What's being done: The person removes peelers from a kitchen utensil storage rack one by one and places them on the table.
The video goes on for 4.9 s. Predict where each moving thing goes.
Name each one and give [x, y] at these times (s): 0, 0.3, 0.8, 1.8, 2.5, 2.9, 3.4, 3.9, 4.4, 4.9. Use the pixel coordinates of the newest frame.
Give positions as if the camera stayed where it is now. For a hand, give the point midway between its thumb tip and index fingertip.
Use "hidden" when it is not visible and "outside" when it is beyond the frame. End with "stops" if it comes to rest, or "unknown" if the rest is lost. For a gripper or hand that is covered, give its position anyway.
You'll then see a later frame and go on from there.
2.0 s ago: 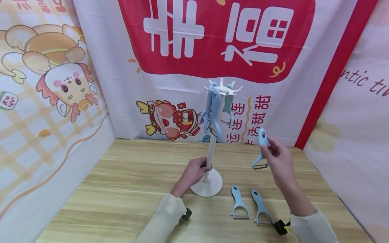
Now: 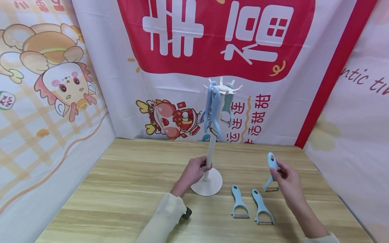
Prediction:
light teal peeler: [272, 172] [275, 176] [278, 185] [277, 199] [276, 202] stops
right hand: [269, 163] [270, 168] [274, 175] [272, 191] [271, 193] [271, 195] [271, 188] [265, 178] [257, 166] [253, 159]

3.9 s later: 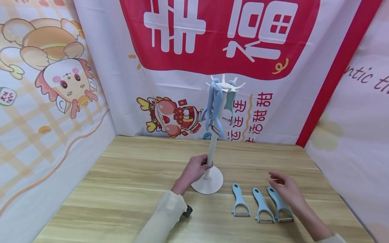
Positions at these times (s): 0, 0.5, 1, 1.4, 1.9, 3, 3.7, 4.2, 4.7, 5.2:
right hand: [266, 177] [258, 165] [255, 157] [252, 153] [247, 147] [241, 129] [240, 115] [236, 108] [231, 100] [228, 96]

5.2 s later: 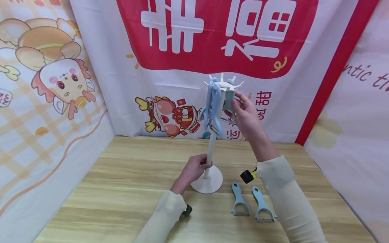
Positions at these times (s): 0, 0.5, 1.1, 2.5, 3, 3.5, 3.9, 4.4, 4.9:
mint green peeler: [229, 101] [230, 102] [232, 95] [248, 108] [250, 116] [251, 125] [257, 132] [262, 140] [266, 145]
right hand: [227, 95] [229, 92] [231, 86] [242, 100] [245, 109] [249, 119] [253, 127] [258, 135] [262, 141]

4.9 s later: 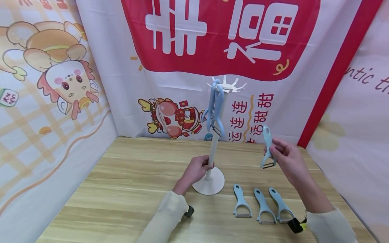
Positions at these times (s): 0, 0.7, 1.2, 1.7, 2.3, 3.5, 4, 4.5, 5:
mint green peeler: [269, 147] [274, 157] [282, 165] [289, 171] [297, 179] [298, 196] [300, 203] [300, 205] [301, 207]
right hand: [264, 142] [268, 152] [275, 159] [284, 167] [291, 173] [295, 191] [296, 197] stops

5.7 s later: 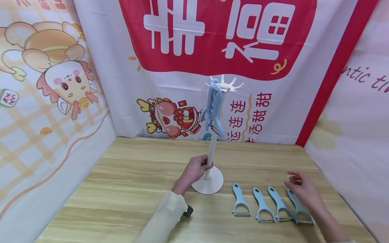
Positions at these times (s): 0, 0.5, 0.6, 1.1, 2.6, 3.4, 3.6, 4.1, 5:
left hand: [209, 164] [209, 164] [209, 164] [209, 163] [195, 145] [203, 113] [206, 109] [215, 108] [212, 104]
right hand: [283, 176] [262, 163] [258, 161] [231, 154] [204, 157] stops

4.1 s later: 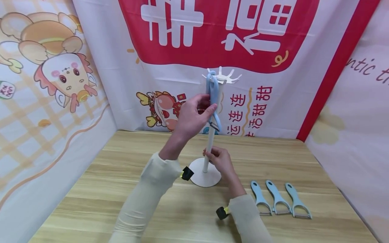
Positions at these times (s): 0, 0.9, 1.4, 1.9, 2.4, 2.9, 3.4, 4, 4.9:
blue peeler: [214, 105] [210, 102] [206, 101] [202, 103] [197, 110] [190, 120] [182, 127] [175, 138] [168, 154]
left hand: [212, 101] [209, 97] [205, 98] [201, 103] [197, 109] [190, 119] [183, 127] [177, 138] [168, 156]

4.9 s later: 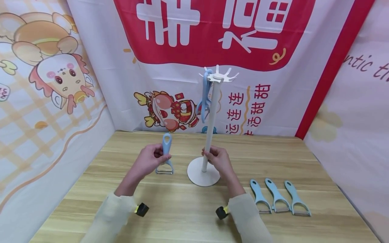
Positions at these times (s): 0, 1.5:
blue peeler: [166, 154] [166, 180]
left hand: [167, 156] [166, 178]

